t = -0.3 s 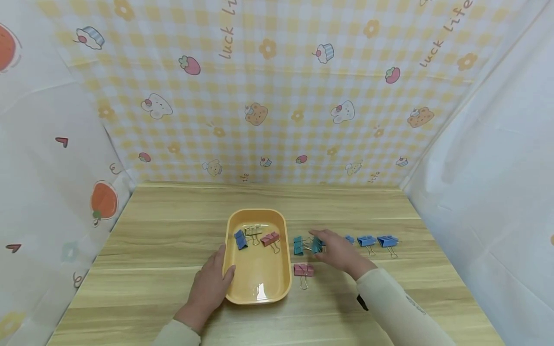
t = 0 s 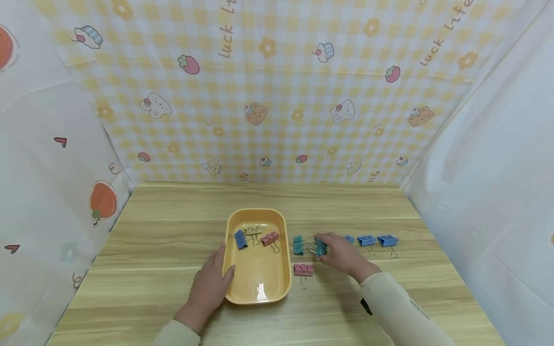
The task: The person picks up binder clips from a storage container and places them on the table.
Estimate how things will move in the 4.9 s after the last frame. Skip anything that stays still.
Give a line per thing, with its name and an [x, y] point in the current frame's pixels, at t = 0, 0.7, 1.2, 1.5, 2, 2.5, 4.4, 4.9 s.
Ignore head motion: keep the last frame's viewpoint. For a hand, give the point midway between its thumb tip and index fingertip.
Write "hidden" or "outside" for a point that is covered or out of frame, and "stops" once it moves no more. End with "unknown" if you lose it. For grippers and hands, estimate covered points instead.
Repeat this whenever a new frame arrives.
teal binder clip: [320, 248] [326, 257] [327, 263] [329, 265] [330, 267] [331, 269] [330, 276] [330, 276]
right hand: [313, 249] [318, 258] [320, 263] [320, 264] [321, 268] [323, 270] [314, 250] [295, 239]

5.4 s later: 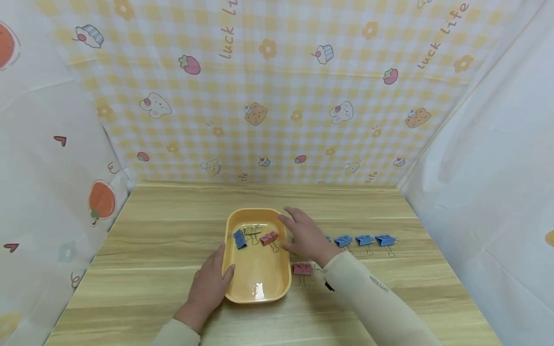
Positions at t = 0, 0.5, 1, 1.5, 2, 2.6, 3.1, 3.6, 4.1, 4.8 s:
right hand: [276, 231] [262, 231] [259, 237] [260, 241] [261, 243] [262, 246] [260, 243] [262, 245] [261, 247] [258, 242]

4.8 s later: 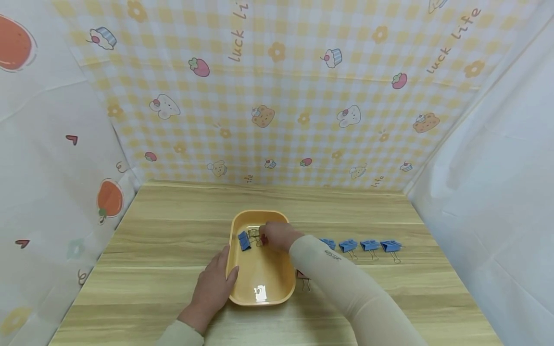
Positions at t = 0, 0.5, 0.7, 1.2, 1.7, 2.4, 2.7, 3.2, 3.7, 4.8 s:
pink binder clip: [264, 238] [264, 236] [265, 234] [268, 231] [275, 230] [296, 231] [306, 231] [324, 235] [337, 239] [350, 254]
right hand: [263, 244] [262, 242] [262, 241] [262, 237] [269, 234] [291, 234] [300, 237] [318, 239] [332, 244] [347, 260]

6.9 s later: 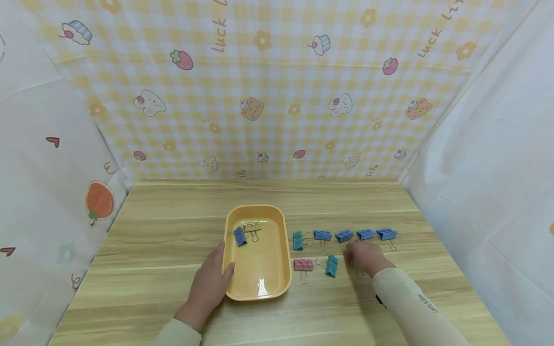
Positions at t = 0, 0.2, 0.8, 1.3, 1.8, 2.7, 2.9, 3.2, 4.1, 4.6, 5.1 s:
right hand: [351, 263] [352, 263] [352, 263] [347, 263] [339, 253] [300, 225] [292, 223] [278, 224] [250, 230] [241, 233] [235, 236]

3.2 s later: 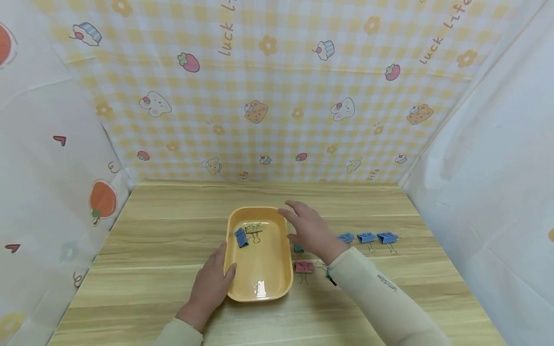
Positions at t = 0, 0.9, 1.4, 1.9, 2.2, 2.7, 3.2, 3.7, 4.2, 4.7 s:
right hand: [280, 225] [252, 231] [243, 234] [237, 237] [234, 239] [233, 243] [233, 244] [233, 241] [232, 242] [234, 249]

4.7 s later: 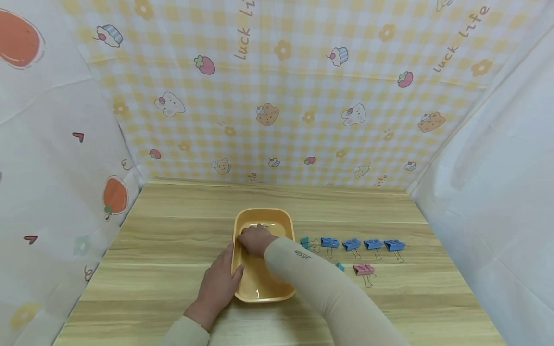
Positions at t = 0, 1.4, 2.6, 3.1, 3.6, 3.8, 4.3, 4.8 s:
blue binder clip: hidden [249, 244] [267, 237] [278, 236] [288, 239] [294, 239] [313, 238] [336, 237]
right hand: [241, 249] [243, 246] [258, 237] [269, 237] [279, 239] [285, 238] [305, 238] [328, 235]

